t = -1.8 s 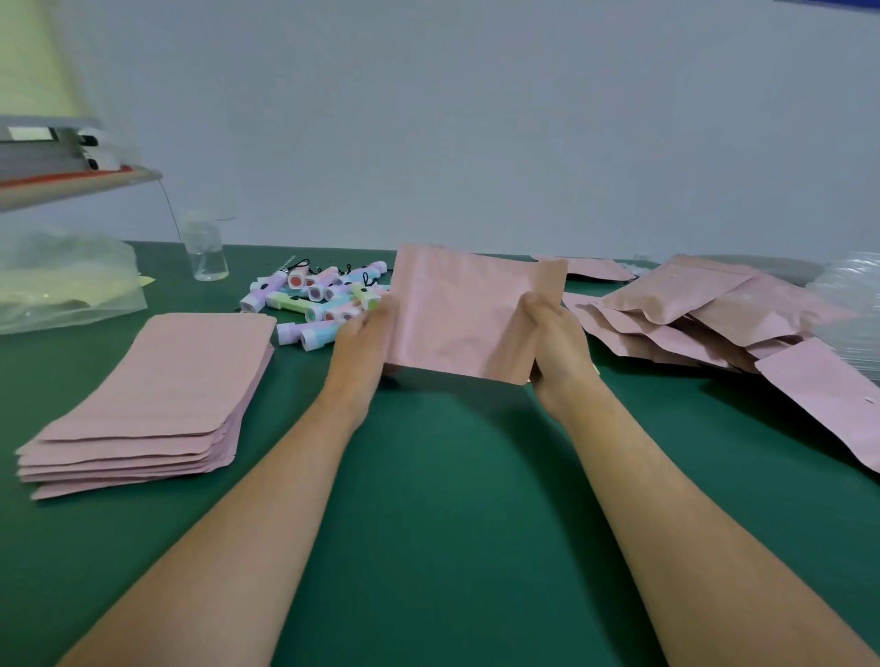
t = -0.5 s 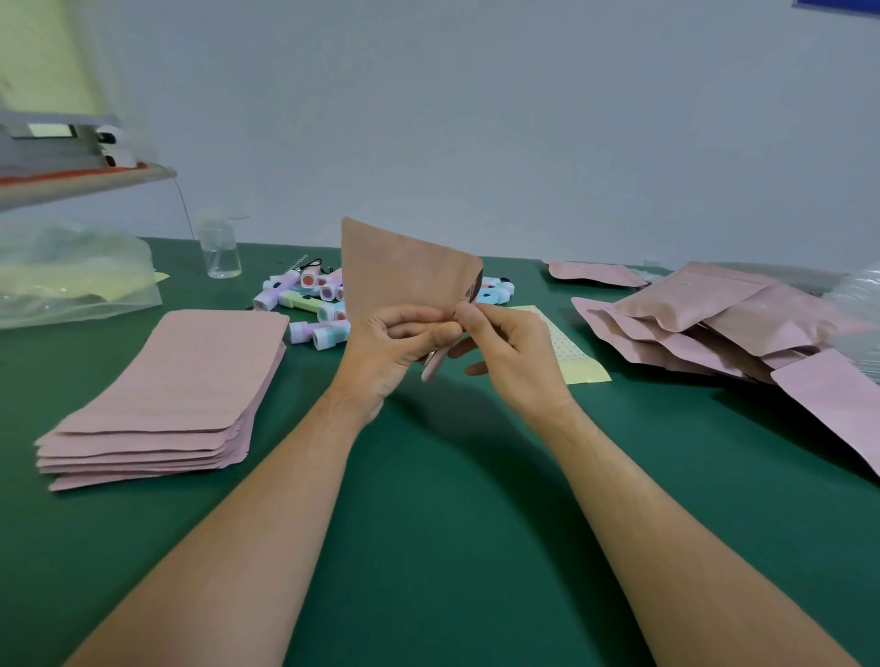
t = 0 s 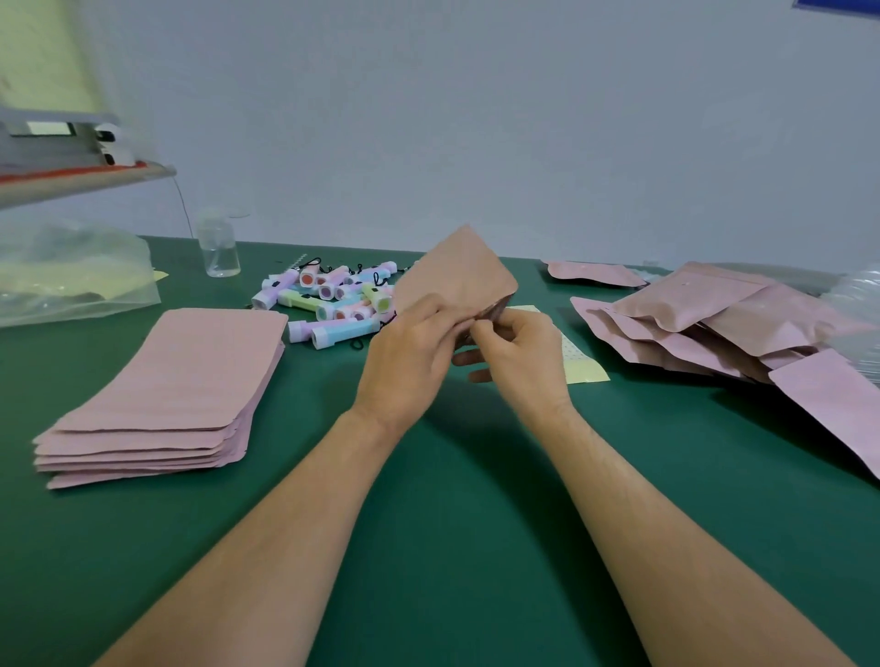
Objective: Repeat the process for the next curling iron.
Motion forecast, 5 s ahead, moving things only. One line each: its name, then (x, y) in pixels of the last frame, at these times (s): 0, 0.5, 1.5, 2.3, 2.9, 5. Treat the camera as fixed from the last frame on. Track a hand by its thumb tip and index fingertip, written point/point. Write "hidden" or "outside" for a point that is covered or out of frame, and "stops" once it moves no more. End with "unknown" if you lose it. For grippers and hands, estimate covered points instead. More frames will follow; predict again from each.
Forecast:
pink zip pouch: (457, 279) (481, 306) (473, 290) (462, 303) (468, 281) hidden
left hand: (462, 322)/(472, 310) (452, 305)/(456, 301) (421, 312)/(434, 294) (420, 333)/(436, 336) (435, 346)/(432, 313) unknown
right hand: (482, 327)/(464, 337) (464, 329)/(473, 367) (493, 323)/(513, 358) (495, 322)/(514, 355) (485, 319)/(459, 313) unknown

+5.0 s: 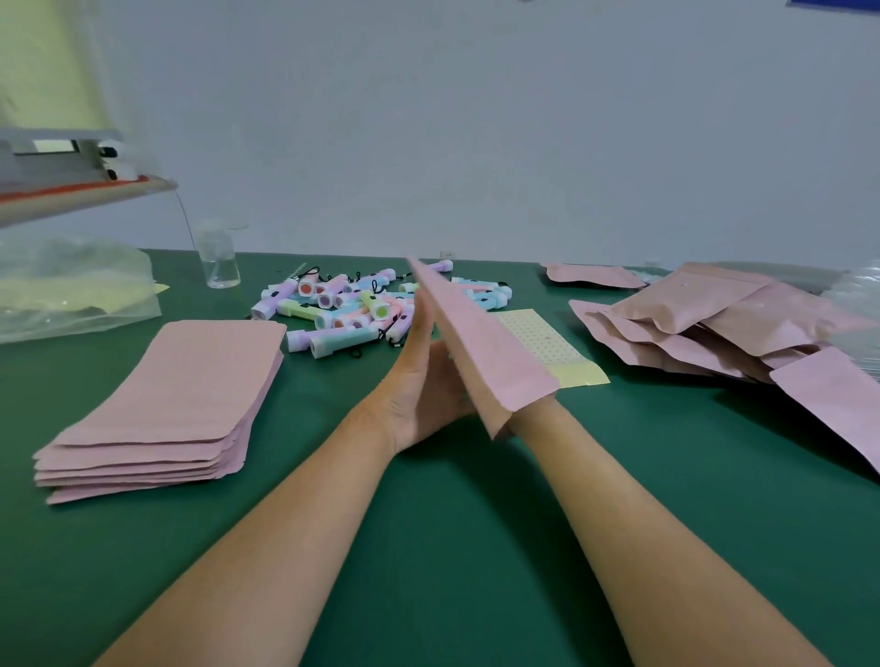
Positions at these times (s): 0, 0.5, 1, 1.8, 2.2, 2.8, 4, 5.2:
pink zip pouch: hidden hidden (349, 315) (339, 329) (341, 331) (329, 329) (329, 328) (370, 340)

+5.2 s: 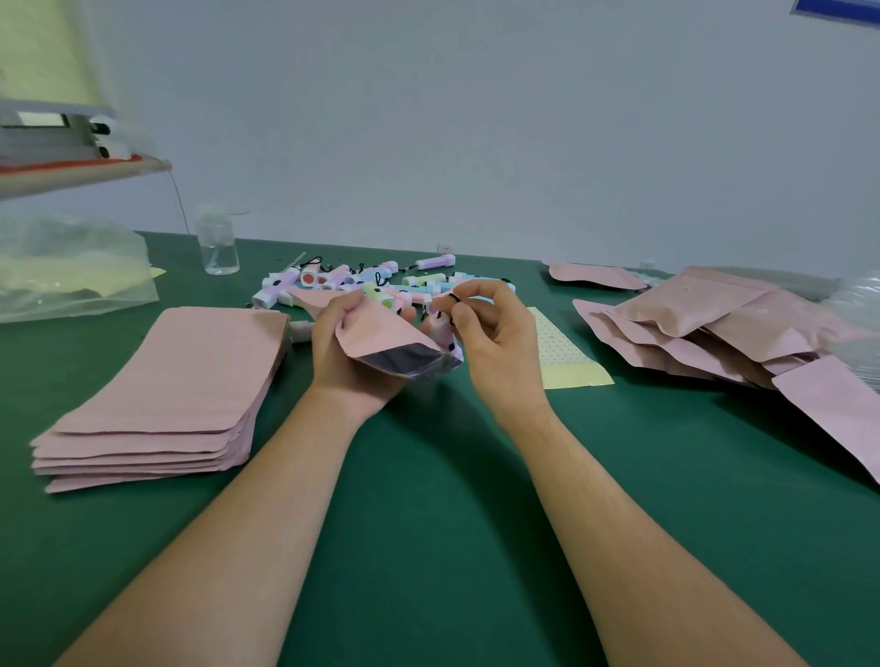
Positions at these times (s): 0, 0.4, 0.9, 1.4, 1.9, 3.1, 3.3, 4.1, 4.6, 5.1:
pink zip pouch: (378, 333) (395, 337) (399, 338) (399, 338) (400, 339) (364, 312) (370, 311) (372, 311) (369, 312) (380, 312)
lilac mini curling iron with black loop: (443, 330) (457, 334) (460, 338) (467, 330) (464, 333) (439, 312) (449, 316) (404, 325) (412, 327) hidden
left hand: (376, 292)/(392, 302) (396, 296)/(416, 302) (407, 302)/(422, 307) (404, 302)/(417, 308) (403, 300)/(420, 308) (351, 289)/(388, 291) (360, 288)/(397, 292) (358, 289)/(412, 293) (356, 287)/(397, 294) (366, 285)/(421, 294)
right hand: (465, 311)/(456, 300) (485, 317)/(472, 304) (492, 319)/(485, 301) (497, 348)/(480, 363) (460, 332)/(473, 322) (414, 319)/(438, 303) (422, 313)/(431, 288) (417, 319)/(410, 340) (429, 335)/(400, 322) (420, 320)/(416, 318)

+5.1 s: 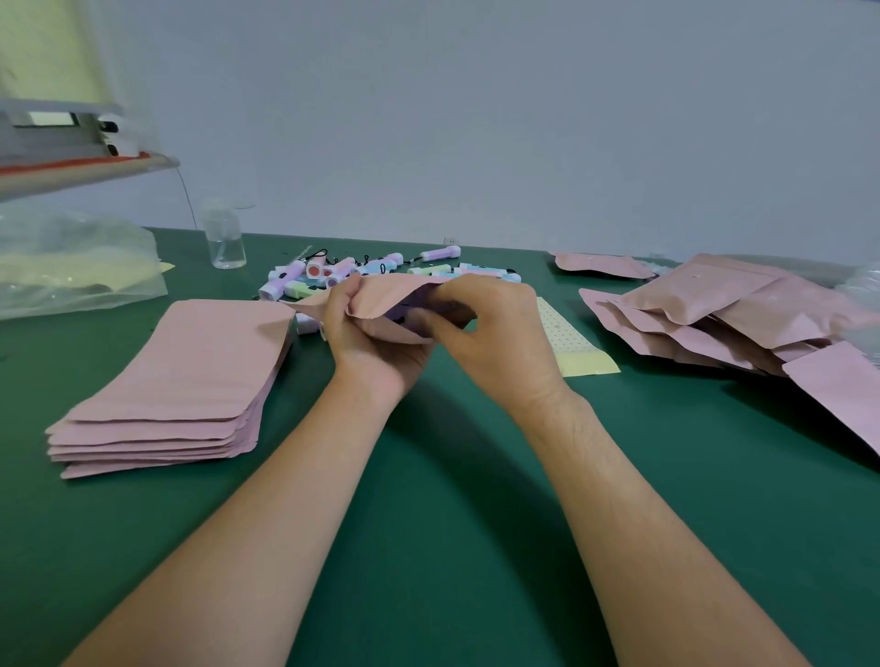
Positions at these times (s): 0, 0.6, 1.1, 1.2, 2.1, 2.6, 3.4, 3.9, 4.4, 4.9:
pink zip pouch: (384, 301) (372, 302) (387, 301) (390, 302) (403, 304) (495, 303) (465, 319) (452, 299) (448, 308) (454, 314)
left hand: (370, 274)/(424, 283) (350, 277)/(409, 284) (366, 269)/(417, 282) (374, 275)/(423, 286) (358, 263)/(428, 267) (396, 278)/(399, 285) (462, 360)/(454, 332) (417, 287)/(435, 301) (410, 287)/(427, 297) (444, 336)/(444, 314)
right hand: (423, 308)/(420, 306) (437, 340)/(416, 319) (424, 365)/(388, 312) (426, 366)/(393, 315) (467, 314)/(460, 287) (563, 256)/(551, 274) (520, 285)/(509, 320) (488, 346)/(495, 348) (492, 350)/(503, 348) (503, 342)/(510, 342)

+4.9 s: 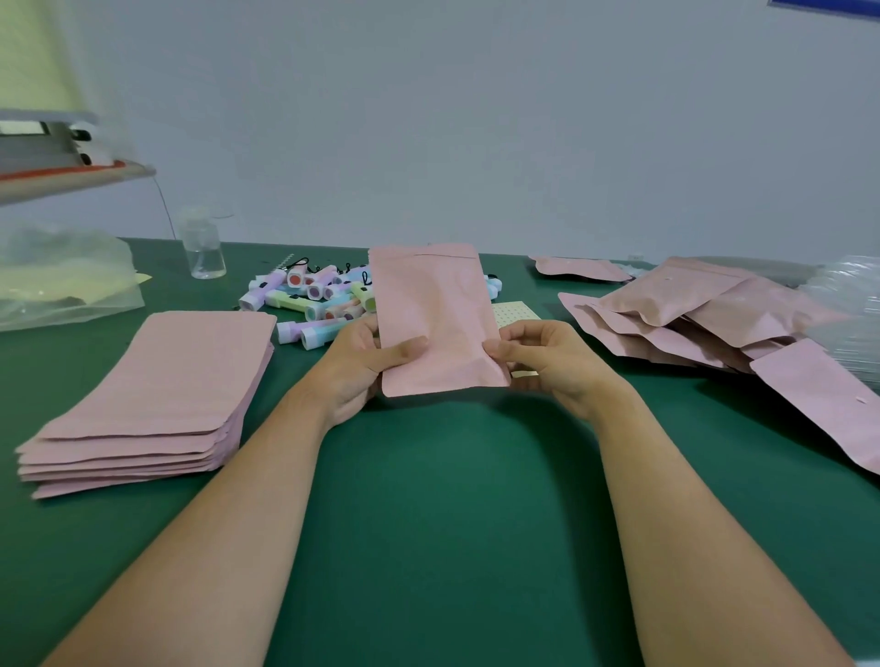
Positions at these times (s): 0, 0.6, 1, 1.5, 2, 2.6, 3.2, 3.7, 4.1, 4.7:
pink zip pouch: (435, 320) (453, 396) (449, 405) (445, 428) (442, 440) (441, 420) (444, 424) (446, 431) (450, 443) (450, 443)
yellow sticker sheet: (516, 316) (516, 316) (516, 316) (516, 316) (516, 316) (516, 316) (521, 341) (523, 335) (506, 323) (455, 329)
left hand: (425, 343)/(425, 320) (432, 319)/(431, 343) (422, 321)/(429, 347) (437, 342)/(434, 332) (444, 353)/(436, 327) (424, 355)/(422, 336) (427, 367)/(406, 322) (429, 374)/(421, 329) (419, 335)/(423, 324) (457, 310)/(442, 286)
right hand: (483, 347)/(490, 347) (492, 308)/(503, 349) (479, 322)/(484, 349) (448, 352)/(459, 358) (439, 347)/(447, 354) (594, 325)/(580, 335) (535, 372)/(584, 339) (557, 340)/(591, 314) (540, 313)/(543, 280) (483, 313)/(474, 290)

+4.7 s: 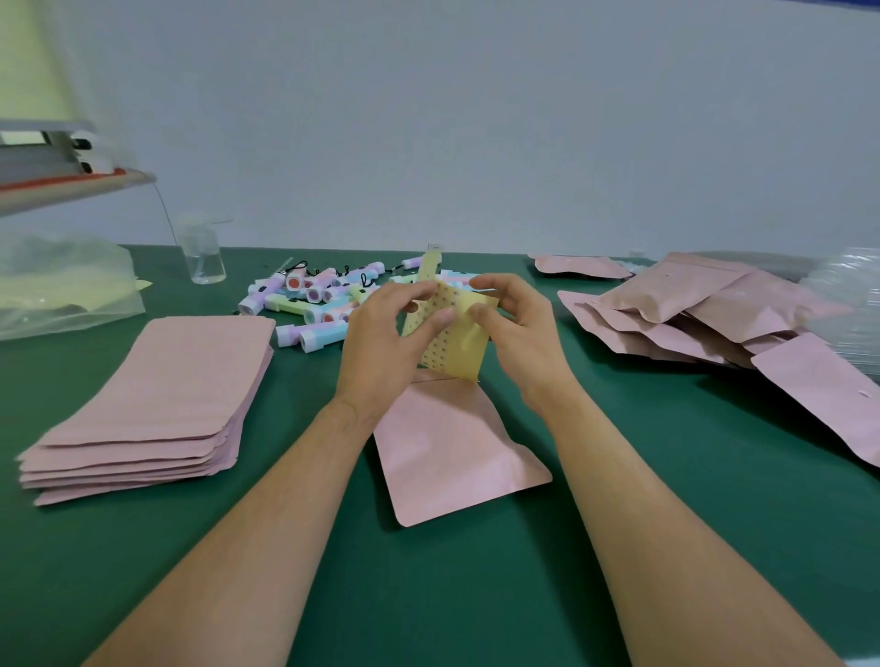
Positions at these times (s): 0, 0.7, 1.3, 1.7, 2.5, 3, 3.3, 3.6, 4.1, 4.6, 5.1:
yellow sticker sheet: (451, 330) (439, 327) (436, 330) (439, 332) (438, 337) (492, 309) (510, 332) (557, 353) stops
tiny white sticker: hidden hidden hidden hidden hidden hidden hidden (420, 321) (437, 328) (444, 406) hidden
left hand: (454, 310)/(439, 287) (397, 290)/(390, 283) (394, 292)/(399, 288) (403, 295)/(411, 293) (404, 297)/(411, 297) (383, 295)/(406, 313) (390, 306)/(399, 325) (413, 317)/(420, 322) (433, 325)/(437, 329) (420, 346)/(424, 332) (430, 356)/(428, 363)
right hand: (480, 313)/(471, 290) (497, 306)/(482, 283) (491, 310)/(471, 290) (489, 310)/(469, 291) (489, 305)/(467, 294) (570, 297)/(558, 286) (578, 315)/(582, 323) (452, 312)/(447, 322) (444, 325)/(445, 338) (446, 405)/(460, 413) (452, 407)/(467, 409)

